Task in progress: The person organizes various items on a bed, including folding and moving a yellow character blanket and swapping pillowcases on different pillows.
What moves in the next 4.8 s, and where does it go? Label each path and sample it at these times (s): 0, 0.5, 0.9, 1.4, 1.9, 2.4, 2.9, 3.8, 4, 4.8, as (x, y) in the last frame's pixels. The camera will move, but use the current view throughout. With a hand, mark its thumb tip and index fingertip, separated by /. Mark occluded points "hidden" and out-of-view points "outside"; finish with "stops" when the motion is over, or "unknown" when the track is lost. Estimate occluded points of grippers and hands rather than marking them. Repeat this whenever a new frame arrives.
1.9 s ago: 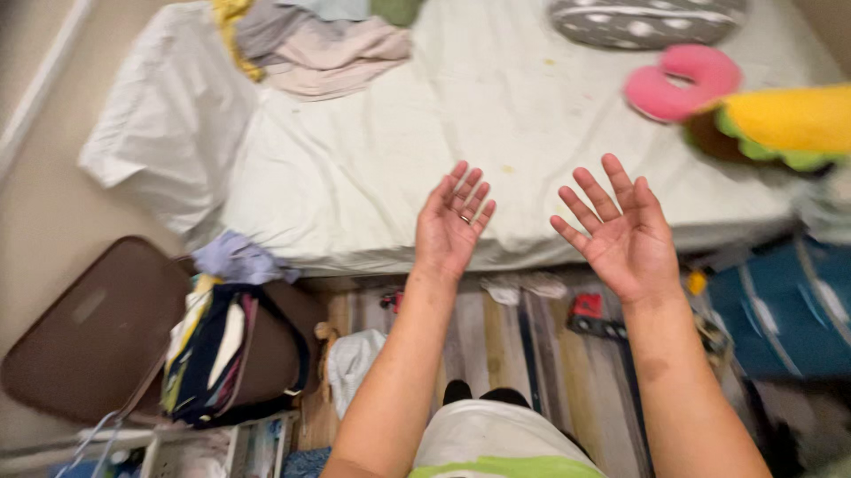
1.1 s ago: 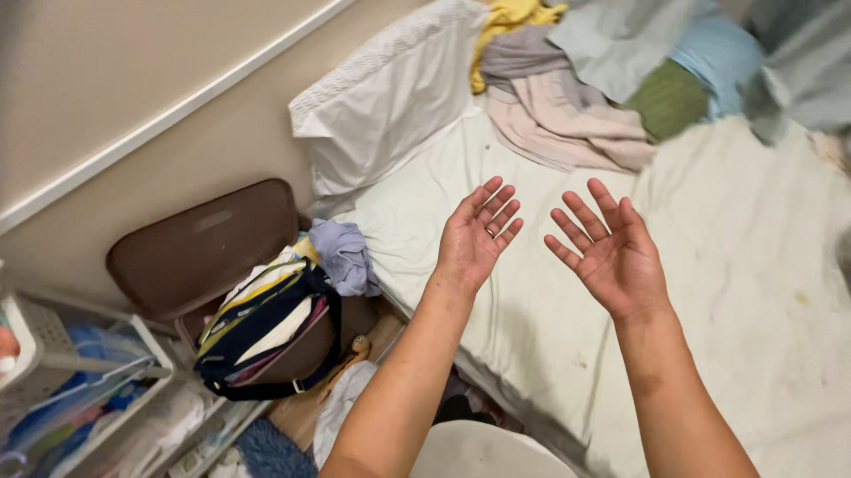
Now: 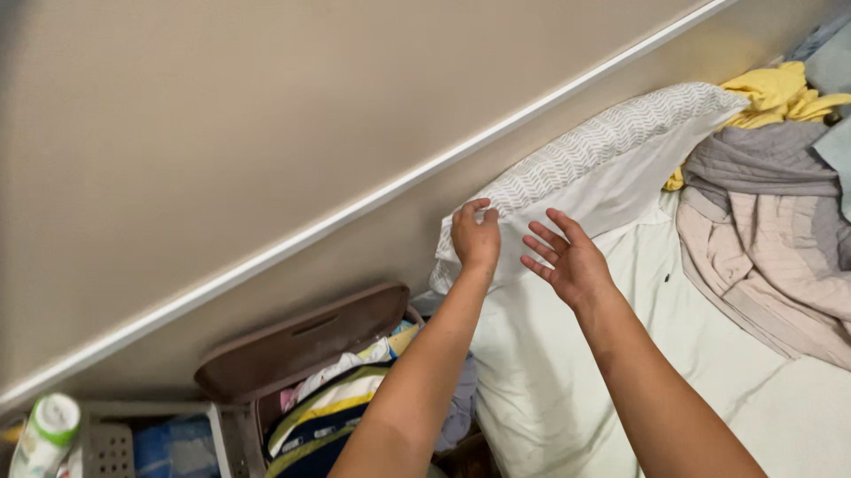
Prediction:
white pillowcase with grey chevron side: (592, 173) (582, 208) (611, 297) (806, 400) outside outside outside (722, 419) (698, 408) (650, 390)
left hand: (494, 209)/(484, 202) (534, 281)/(525, 249) (606, 424)/(617, 388) outside (767, 444)/(782, 432) outside outside (628, 405)/(630, 382) outside outside
right hand: (562, 218)/(549, 212) (558, 230)/(586, 237) (643, 331)/(659, 325) outside outside outside outside (797, 475)/(783, 475) (686, 446)/(680, 445) outside

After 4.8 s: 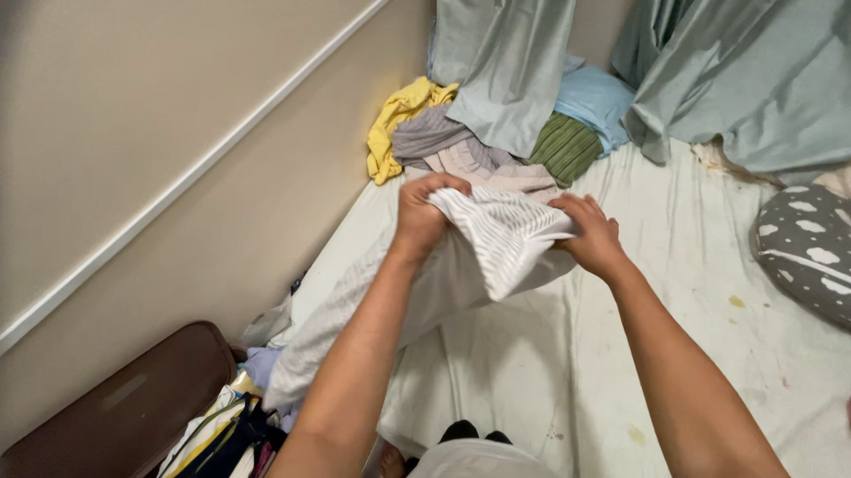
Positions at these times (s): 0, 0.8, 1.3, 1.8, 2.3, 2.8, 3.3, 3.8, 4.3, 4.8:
white pillowcase with grey chevron side: (445, 272) (493, 217) (499, 219) (499, 219) (499, 216) (496, 217) (475, 214) (486, 265) (461, 254) (465, 268)
left hand: (462, 204)/(468, 195) (549, 197)/(540, 176) (500, 269)/(482, 247) (500, 195)/(481, 197) (484, 194)/(476, 207) (482, 219)/(475, 236) (508, 147)/(485, 108) (502, 262)/(501, 254) (505, 279)/(512, 272) (519, 301)/(522, 274)
right hand: (556, 249)/(552, 203) (492, 244)/(500, 225) (546, 263)/(549, 258) (546, 232)/(554, 233) (533, 234)/(557, 234) (530, 233)/(536, 235) (484, 350)/(490, 341) (566, 267)/(561, 268) (542, 274)/(527, 271) (537, 279)/(531, 287)

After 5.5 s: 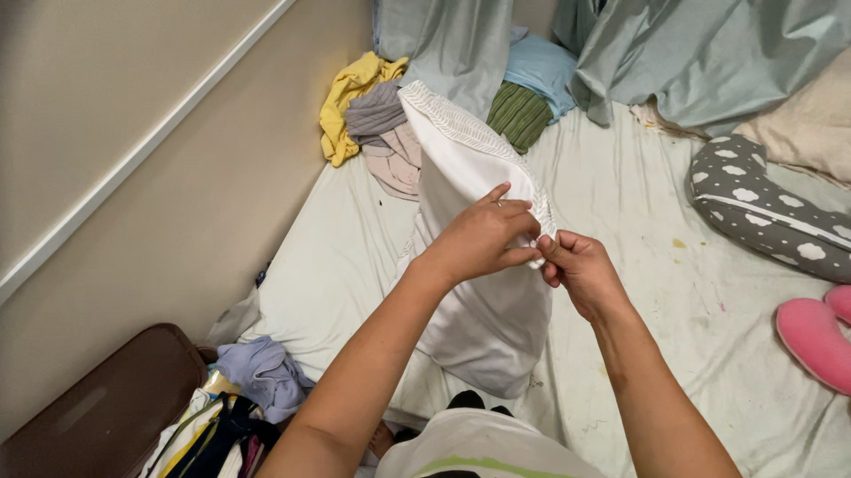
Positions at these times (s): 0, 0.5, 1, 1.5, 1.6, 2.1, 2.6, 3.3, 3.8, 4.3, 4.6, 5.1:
white pillowcase with grey chevron side: (479, 252) (474, 258) (488, 264) (486, 268) (490, 267) (512, 273) (502, 263) (490, 289) (511, 293) (501, 303) (508, 319) (517, 325)
colorful geometric patterned pillow: hidden hidden hidden (545, 185) (564, 193) (557, 185) (550, 177) (538, 205) (566, 219) (523, 241) (537, 257) (548, 263)
left hand: (535, 254)/(530, 237) (524, 208)/(518, 202) (536, 182)/(529, 180) (482, 158)/(477, 158) (485, 158)/(479, 157) (514, 169)/(506, 169) (417, 131)/(408, 131) (460, 171)/(456, 128) (469, 210)/(497, 161) (417, 212)/(433, 178) (413, 240)/(426, 223) (490, 248)/(510, 186)
right hand: (542, 234)/(538, 253) (540, 256)/(551, 264) (538, 224)/(568, 199) (598, 228)/(612, 224) (611, 234)/(627, 228) (520, 195)/(541, 198) (578, 218)/(585, 220) (500, 291)/(511, 290) (506, 200)/(507, 161) (497, 248)/(496, 211) (505, 249)/(509, 215) (510, 240)/(520, 206)

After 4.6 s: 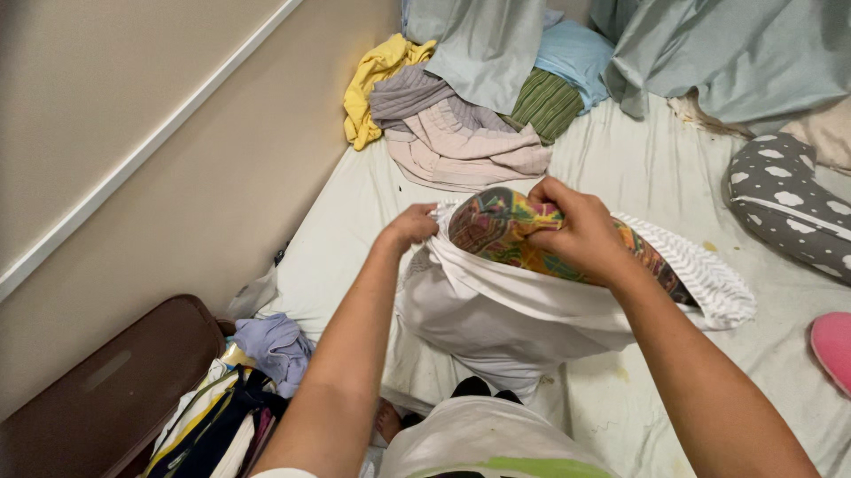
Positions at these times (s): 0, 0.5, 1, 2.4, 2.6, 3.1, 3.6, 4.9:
white pillowcase with grey chevron side: (532, 312) (541, 318) (503, 303) (510, 320) (501, 324) (510, 343) (454, 290) (408, 267)
colorful geometric patterned pillow: (565, 250) (577, 255) (521, 216) (594, 248) (583, 269) (622, 271) (577, 264) (559, 315)
left hand: (437, 229)/(451, 213) (516, 238)/(539, 174) (421, 206)/(427, 184) (488, 220)/(499, 202) (460, 208)/(474, 202) (439, 222)/(444, 214) (438, 214)/(436, 210) (480, 252)/(474, 256)
right hand: (532, 240)/(537, 205) (537, 231)/(549, 196) (620, 266)/(631, 198) (507, 251)/(516, 201) (494, 254)/(506, 229) (559, 221)/(560, 171) (676, 252)/(690, 208) (629, 289)/(621, 291)

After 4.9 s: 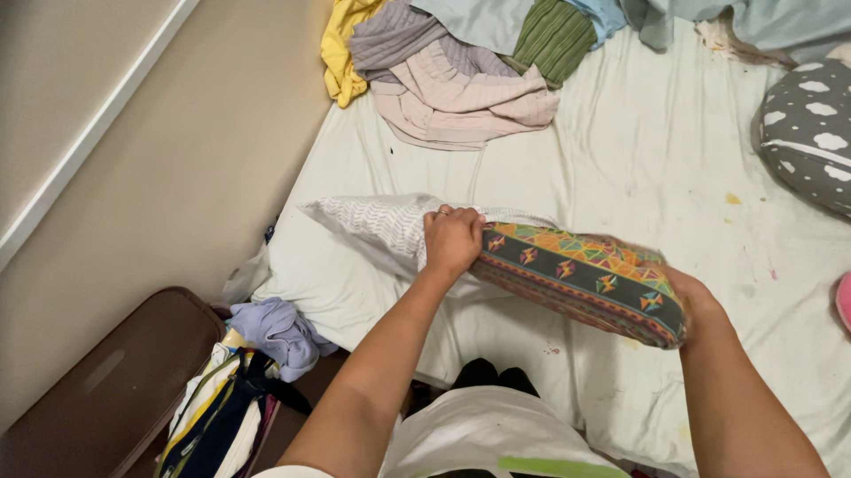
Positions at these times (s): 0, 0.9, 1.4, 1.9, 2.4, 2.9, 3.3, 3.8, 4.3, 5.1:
white pillowcase with grey chevron side: (406, 236) (471, 282) (451, 299) (453, 289) (501, 292) (462, 251) (460, 236) (458, 238) (413, 251) (373, 278)
colorful geometric patterned pillow: (565, 279) (625, 224) (583, 203) (607, 240) (686, 240) (622, 272) (638, 292) (662, 262) (631, 223) (516, 259)
left hand: (482, 219)/(475, 222) (518, 202)/(527, 191) (528, 212)/(521, 220) (505, 228)/(515, 220) (508, 189)/(494, 190) (461, 237)/(450, 218) (479, 207)/(463, 195) (432, 190)/(423, 192) (336, 201)/(334, 208) (342, 223)/(354, 219)
right hand: (641, 251)/(632, 252) (688, 244)/(692, 143) (545, 179)/(520, 143) (541, 192)/(531, 178) (613, 157)/(627, 158) (660, 238)/(675, 237) (531, 266)/(542, 219) (579, 241)/(573, 218) (698, 218)/(693, 196) (497, 237)/(481, 217)

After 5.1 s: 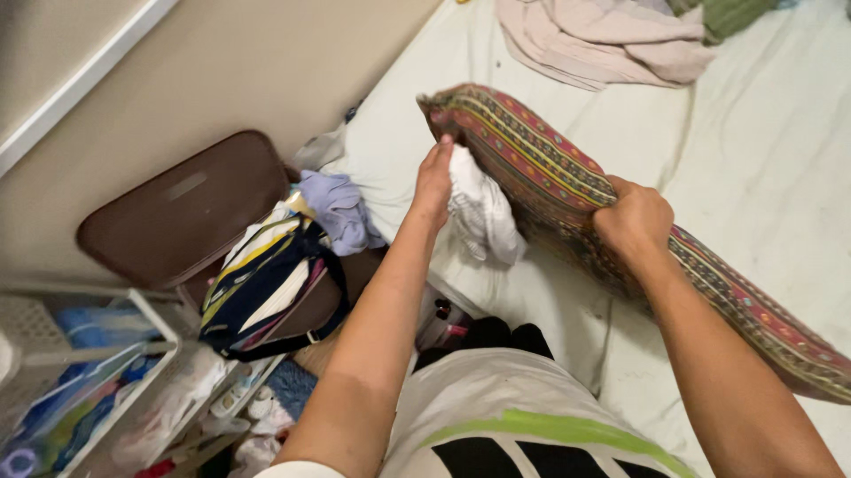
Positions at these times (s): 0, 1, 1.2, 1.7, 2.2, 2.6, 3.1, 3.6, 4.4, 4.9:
white pillowcase with grey chevron side: (481, 210) (351, 366) (372, 410) (372, 410) (372, 410) (372, 410) hidden hidden hidden hidden
colorful geometric patterned pillow: (618, 239) (532, 268) (540, 265) (579, 294) (685, 410) outside outside hidden outside hidden
left hand: (445, 140)/(454, 139) (378, 217)/(364, 216) (402, 223)/(367, 197) (447, 223)/(388, 170) (526, 239)/(509, 191) (693, 342)/(703, 270) outside outside outside unknown
right hand: (608, 208)/(597, 181) (525, 241)/(507, 215) (534, 245)/(515, 217) (578, 272)/(561, 237) (692, 371)/(685, 321) outside outside unknown

